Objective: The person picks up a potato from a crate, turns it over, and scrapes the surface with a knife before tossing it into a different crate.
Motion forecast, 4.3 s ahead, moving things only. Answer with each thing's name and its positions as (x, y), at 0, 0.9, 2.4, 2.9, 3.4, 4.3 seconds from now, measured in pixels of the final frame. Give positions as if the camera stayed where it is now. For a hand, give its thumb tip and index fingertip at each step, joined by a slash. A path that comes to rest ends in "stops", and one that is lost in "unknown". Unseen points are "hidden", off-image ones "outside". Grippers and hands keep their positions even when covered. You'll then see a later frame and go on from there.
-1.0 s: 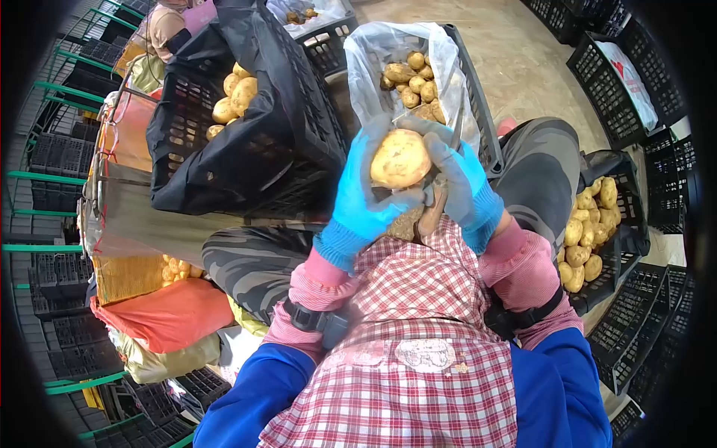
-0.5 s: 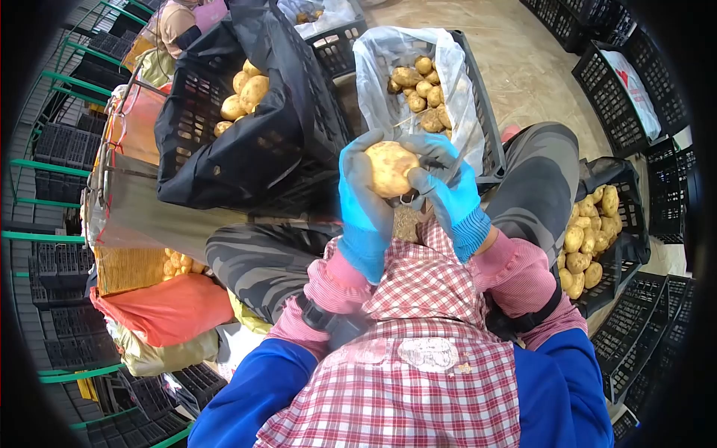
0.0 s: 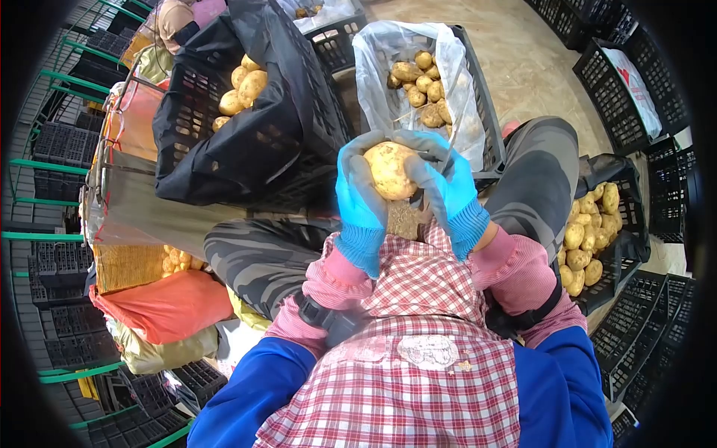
round yellow potato: (391, 170) (392, 180) (249, 245) (470, 167) (619, 197) (591, 218)
knife with wooden handle: (444, 170) (443, 181) (330, 231) (512, 202) (617, 235) (590, 257)
left hand: (359, 156)/(375, 138) (365, 172)/(408, 164) (260, 288)/(234, 202) (469, 220)/(451, 112) (614, 241)/(611, 157) (579, 266)/(607, 210)
right hand: (407, 158)/(402, 141) (421, 153)/(418, 148) (300, 224)/(299, 214) (500, 188)/(480, 139) (606, 235)/(619, 166) (604, 242)/(582, 208)

